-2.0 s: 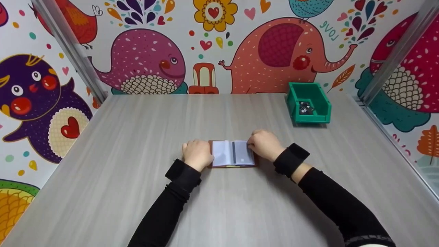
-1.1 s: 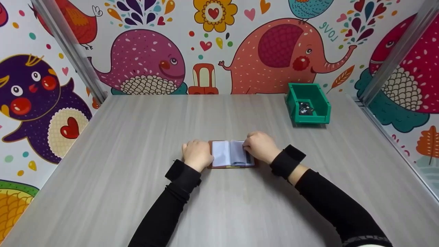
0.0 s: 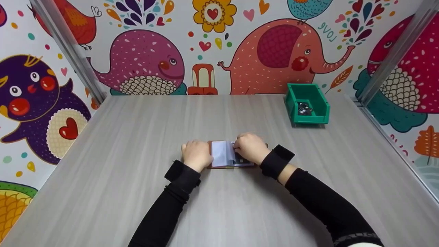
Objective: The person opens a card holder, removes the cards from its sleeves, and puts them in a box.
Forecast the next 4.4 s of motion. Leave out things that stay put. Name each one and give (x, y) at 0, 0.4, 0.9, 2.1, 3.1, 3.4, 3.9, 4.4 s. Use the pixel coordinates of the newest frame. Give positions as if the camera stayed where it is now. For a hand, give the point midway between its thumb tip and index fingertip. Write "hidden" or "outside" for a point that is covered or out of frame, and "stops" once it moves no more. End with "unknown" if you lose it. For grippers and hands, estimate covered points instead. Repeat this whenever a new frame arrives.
left hand: (208, 159) (209, 158) (229, 157) (232, 164) (221, 155) (219, 155) (211, 159) (210, 163)

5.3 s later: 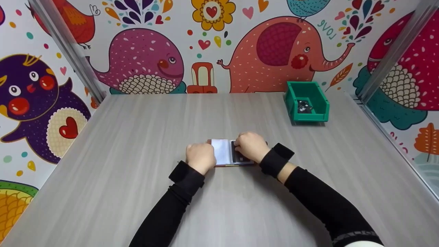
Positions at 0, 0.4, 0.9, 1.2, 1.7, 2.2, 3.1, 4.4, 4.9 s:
left hand: (209, 160) (209, 159) (208, 159) (208, 158) (209, 158) (209, 159) (209, 159) (229, 156) (232, 156)
right hand: (237, 152) (237, 152) (237, 151) (242, 144) (249, 144) (249, 147) stops

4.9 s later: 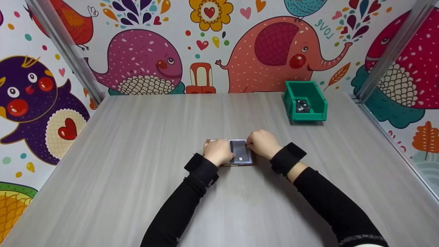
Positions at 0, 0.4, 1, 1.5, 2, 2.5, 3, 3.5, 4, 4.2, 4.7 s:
black chip card: (239, 151) (238, 151) (236, 151) (232, 150) (227, 148) (225, 145) (225, 142) (225, 142) (225, 140) (227, 137) (232, 138)
left hand: (231, 156) (231, 154) (228, 156) (222, 157) (218, 155) (213, 151) (210, 150) (211, 151) (212, 149) (214, 147) (221, 148)

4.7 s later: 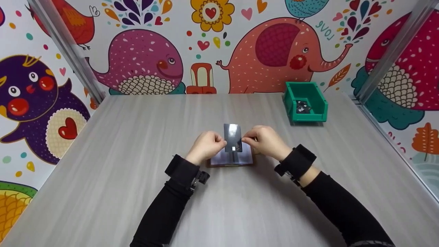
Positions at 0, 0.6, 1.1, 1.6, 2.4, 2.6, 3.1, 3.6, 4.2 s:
black chip card: (233, 138) (235, 138) (238, 137) (250, 129) (294, 109) (299, 108) (311, 105) (302, 107) (301, 108)
left hand: (222, 148) (224, 149) (227, 149) (215, 153) (214, 158) stops
right hand: (242, 144) (244, 146) (247, 145) (259, 137) (301, 116) (308, 114) (318, 112) (313, 107) (307, 109)

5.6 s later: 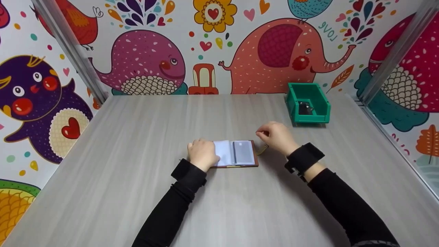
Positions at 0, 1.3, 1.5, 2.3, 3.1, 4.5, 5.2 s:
left hand: (215, 158) (215, 158) (215, 158) (215, 158) (215, 159) (236, 160) (232, 158)
right hand: (257, 137) (249, 147) (249, 147) (242, 150) (238, 151) stops

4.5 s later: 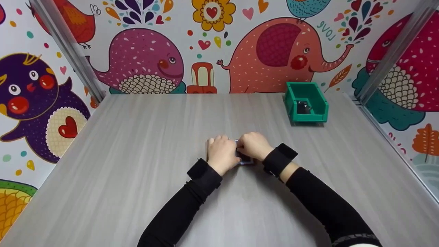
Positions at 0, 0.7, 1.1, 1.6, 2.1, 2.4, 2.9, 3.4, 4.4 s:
left hand: (235, 159) (231, 157) (228, 155) (222, 153) (213, 153) (210, 157) (211, 158) (210, 158) (210, 155)

